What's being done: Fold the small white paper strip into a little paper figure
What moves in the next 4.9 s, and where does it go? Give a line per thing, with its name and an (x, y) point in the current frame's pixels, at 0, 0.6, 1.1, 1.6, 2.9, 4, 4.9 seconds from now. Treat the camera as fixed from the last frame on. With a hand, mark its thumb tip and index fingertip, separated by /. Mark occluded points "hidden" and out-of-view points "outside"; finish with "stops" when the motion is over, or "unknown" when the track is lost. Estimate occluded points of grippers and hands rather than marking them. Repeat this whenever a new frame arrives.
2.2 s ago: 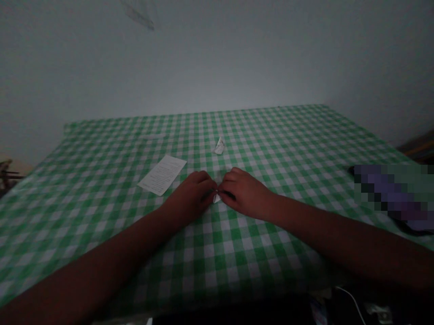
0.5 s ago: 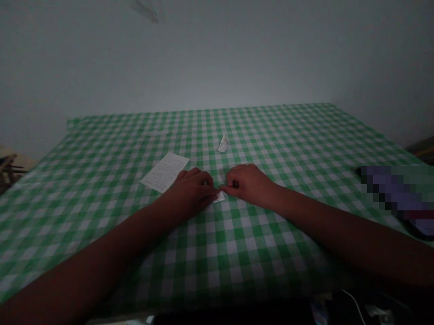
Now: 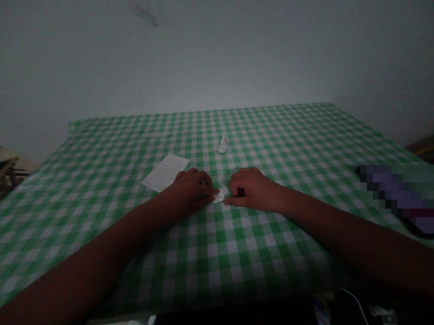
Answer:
right hand: (226, 204)/(238, 199) (226, 197)/(228, 193) (227, 191)/(229, 192) (224, 194)/(230, 193) (224, 202)/(216, 203) (229, 192)/(228, 189) (227, 191)/(230, 189)

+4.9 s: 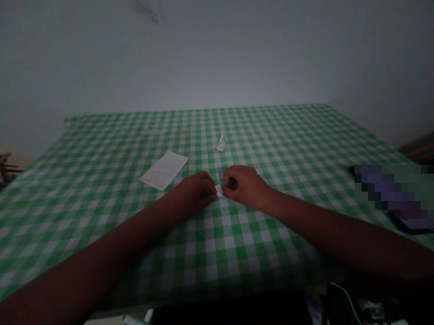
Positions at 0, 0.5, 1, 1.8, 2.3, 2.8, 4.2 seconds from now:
right hand: (225, 189)/(228, 187) (225, 188)/(226, 188) (225, 187)/(228, 188) (225, 191)/(225, 192) (227, 195)/(227, 197) (226, 200)/(226, 196) (223, 190)/(224, 192)

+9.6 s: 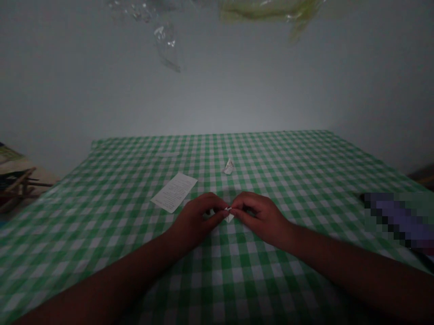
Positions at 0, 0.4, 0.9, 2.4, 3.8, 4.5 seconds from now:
left hand: (227, 214)/(228, 214) (227, 215)/(228, 220) (223, 205)/(224, 210) (226, 212)/(222, 208) (227, 216)/(227, 212) (229, 217)/(227, 217)
right hand: (231, 212)/(231, 215) (233, 213)/(233, 217) (230, 212)/(233, 207) (238, 205)/(231, 207) (230, 214)/(229, 203) (229, 214)/(229, 210)

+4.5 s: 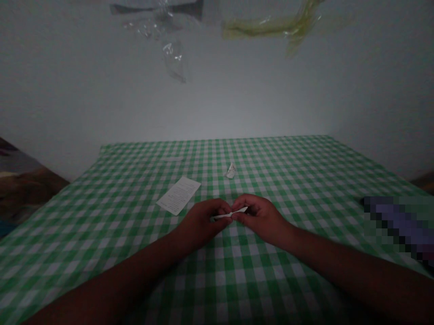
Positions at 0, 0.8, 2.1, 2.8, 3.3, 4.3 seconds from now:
left hand: (232, 219)/(230, 219) (227, 213)/(231, 213) (226, 216)/(230, 218) (226, 217)/(230, 217) (225, 217)/(229, 219) (223, 222)/(235, 218)
right hand: (232, 216)/(232, 212) (237, 210)/(235, 213) (245, 225)/(230, 219) (248, 221)/(239, 219) (250, 214)/(244, 216) (254, 212)/(247, 209)

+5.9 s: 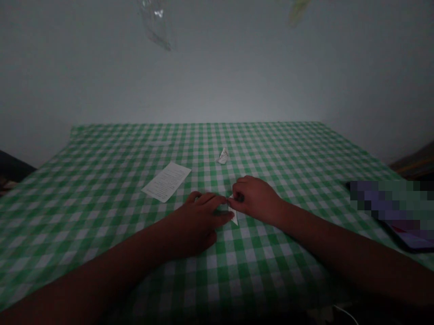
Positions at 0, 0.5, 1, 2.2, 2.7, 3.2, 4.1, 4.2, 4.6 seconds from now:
right hand: (229, 201)/(237, 200) (230, 204)/(239, 205) (229, 209)/(240, 210) (230, 196)/(241, 199) (236, 191)/(245, 196) (234, 192)/(244, 198) (240, 190)/(249, 195) (236, 194)/(247, 199) (238, 191)/(247, 197)

